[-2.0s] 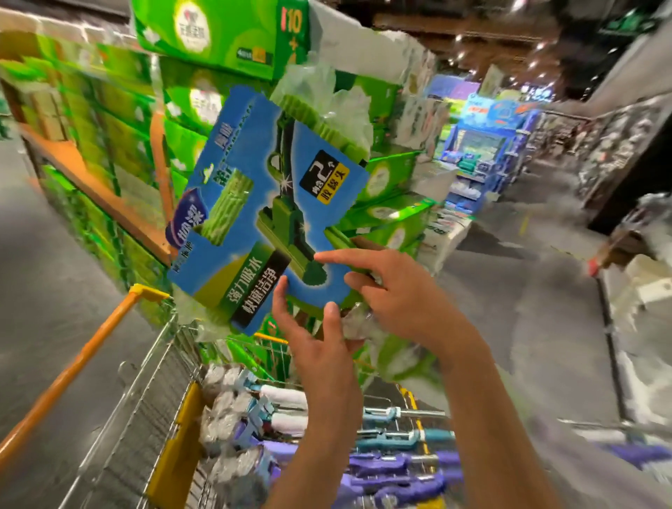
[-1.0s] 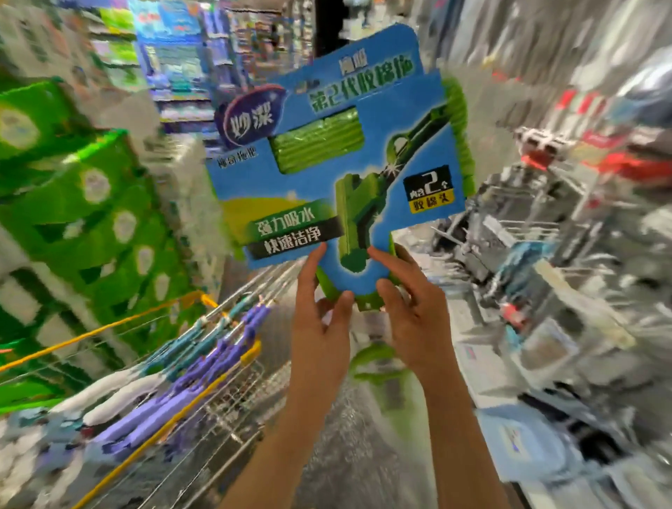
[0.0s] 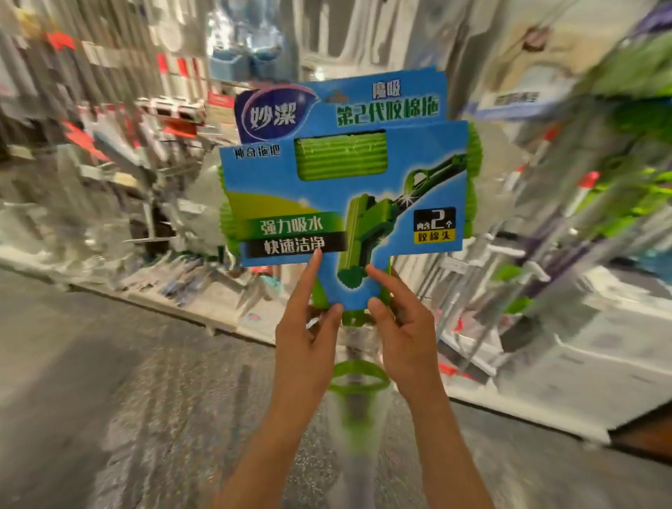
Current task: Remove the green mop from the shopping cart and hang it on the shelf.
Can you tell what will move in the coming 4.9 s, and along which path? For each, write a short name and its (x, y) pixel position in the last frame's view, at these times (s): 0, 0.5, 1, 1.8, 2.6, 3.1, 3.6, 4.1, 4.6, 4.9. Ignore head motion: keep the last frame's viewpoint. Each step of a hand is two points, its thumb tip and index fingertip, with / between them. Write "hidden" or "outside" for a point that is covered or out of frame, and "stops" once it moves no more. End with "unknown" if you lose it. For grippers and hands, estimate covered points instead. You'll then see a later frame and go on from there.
green sponge mop with blue card: (355, 310) (538, 332) outside outside outside outside outside outside outside outside
left hand: (337, 304)/(320, 254) (516, 317)/(523, 268) outside outside outside outside outside outside outside outside
right hand: (369, 296)/(369, 262) (552, 324)/(574, 290) outside outside outside outside outside outside outside outside

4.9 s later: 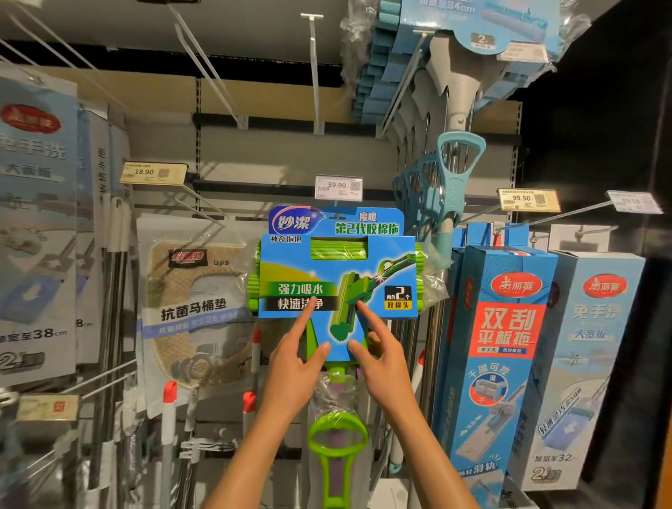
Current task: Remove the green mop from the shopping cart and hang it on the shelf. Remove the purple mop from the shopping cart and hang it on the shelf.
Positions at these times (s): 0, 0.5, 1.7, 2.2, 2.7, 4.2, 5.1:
green sponge mop with blue card: (336, 369) (334, 376) (334, 361) (328, 344) (327, 348) (331, 369) hidden
left hand: (328, 344)/(314, 298) (326, 348)/(311, 302) (329, 334)/(316, 287) (321, 320)/(309, 279) (323, 327)/(314, 285) (199, 503)/(174, 439) unknown
right hand: (349, 342)/(357, 302) (347, 349)/(354, 311) (346, 334)/(354, 295) (341, 321)/(349, 286) (340, 327)/(348, 292) (236, 483)/(253, 417) unknown

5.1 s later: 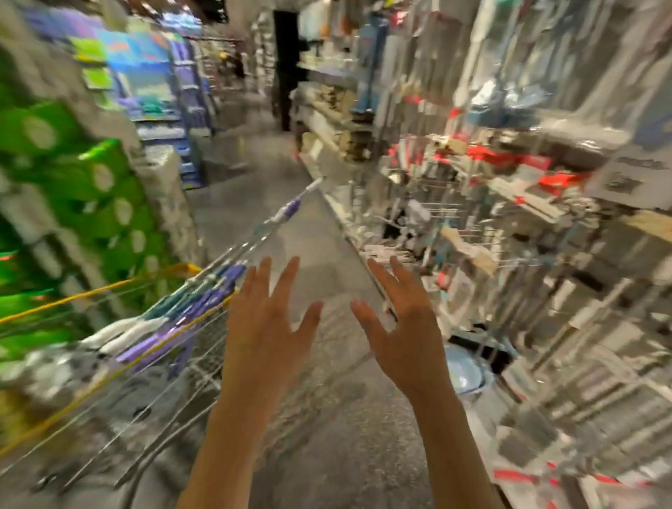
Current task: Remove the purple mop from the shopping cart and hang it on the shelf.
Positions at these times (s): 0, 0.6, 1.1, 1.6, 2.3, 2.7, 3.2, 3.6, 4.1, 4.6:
purple sponge mop with pale blue card: (184, 331) (184, 331) (184, 331) (184, 331) (184, 331) (184, 331) (182, 311) (185, 313) (180, 314) (155, 282)
left hand: (321, 300)/(294, 260) (169, 303)/(141, 271) (228, 226)/(206, 206) (209, 217)/(184, 206) (136, 246)/(113, 247) (142, 284)/(125, 300) (151, 328)/(171, 336) (153, 329)/(185, 331) (150, 325)/(172, 322) (131, 291)/(145, 294)
right hand: (352, 298)/(367, 254) (193, 290)/(208, 250) (250, 209)/(250, 186) (225, 204)/(223, 186) (144, 227)/(139, 217) (148, 266)/(138, 266) (174, 311)/(173, 317) (176, 310)/(189, 310) (176, 308)/(184, 319) (159, 282)/(149, 289)

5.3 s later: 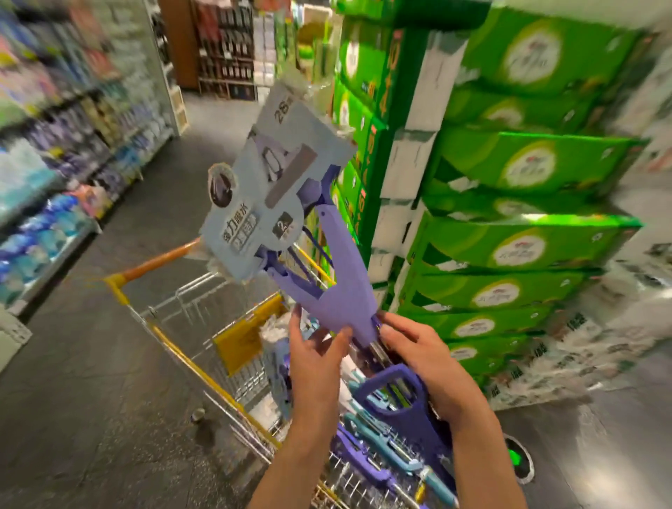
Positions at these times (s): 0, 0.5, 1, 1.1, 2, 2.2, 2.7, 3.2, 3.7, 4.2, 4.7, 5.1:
purple sponge mop with pale blue card: (355, 315) (387, 260) (438, 280) (476, 316) hidden hidden hidden hidden hidden hidden hidden hidden
left hand: (349, 330)/(308, 303) (376, 266)/(310, 213) (421, 283)/(369, 182) (454, 308)/(402, 193) unknown
right hand: (378, 329)/(365, 315) (416, 283)/(405, 265) (482, 324)/(449, 300) (522, 346)/(539, 297) unknown

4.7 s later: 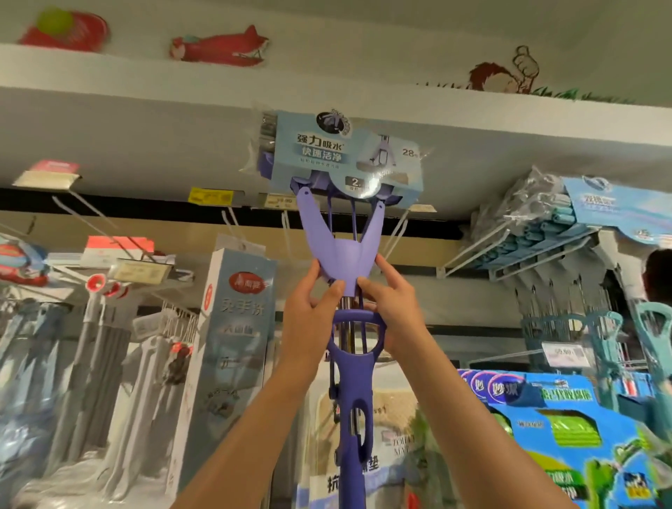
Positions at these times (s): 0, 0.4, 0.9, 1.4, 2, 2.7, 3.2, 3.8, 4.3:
purple sponge mop with pale blue card: (348, 275) (348, 271) (345, 268) (356, 271) (352, 278) (336, 294) (335, 300) stops
left hand: (340, 282)/(324, 254) (340, 272)/(322, 248) (343, 270)/(326, 247) (361, 275)/(339, 249) (349, 281)/(338, 264) (331, 305)/(333, 297) (332, 316)/(334, 309) (336, 318)/(334, 312) (332, 319)/(334, 318)
right hand: (356, 280)/(369, 252) (352, 274)/(363, 246) (349, 279)/(357, 258) (360, 281)/(368, 262) (357, 284)/(369, 266) (342, 297)/(357, 280) (345, 307)/(339, 302) (349, 320)/(337, 320) (348, 319)/(336, 319)

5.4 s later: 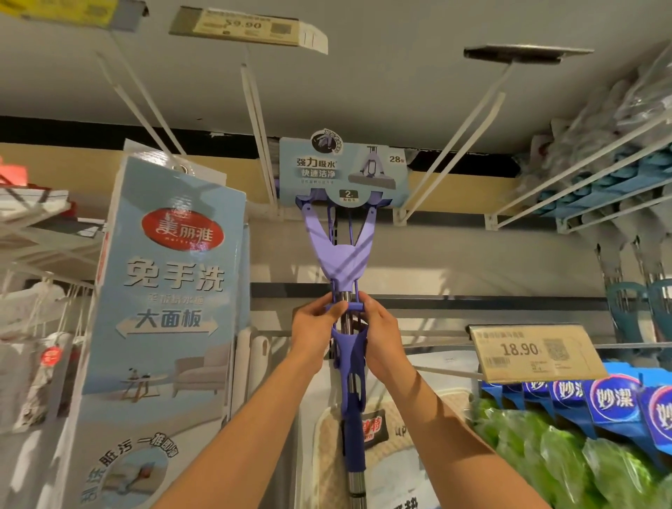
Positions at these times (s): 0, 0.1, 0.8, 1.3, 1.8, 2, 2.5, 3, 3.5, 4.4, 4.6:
purple sponge mop with pale blue card: (344, 273) (344, 272) (344, 281) (347, 297) (347, 297) (347, 297) hidden hidden hidden hidden hidden
left hand: (346, 306)/(343, 298) (346, 305)/(341, 298) (341, 305)/(344, 295) (339, 369)/(321, 323) unknown
right hand: (365, 302)/(349, 296) (363, 301)/(348, 295) (370, 316)/(360, 310) (375, 361)/(371, 325) unknown

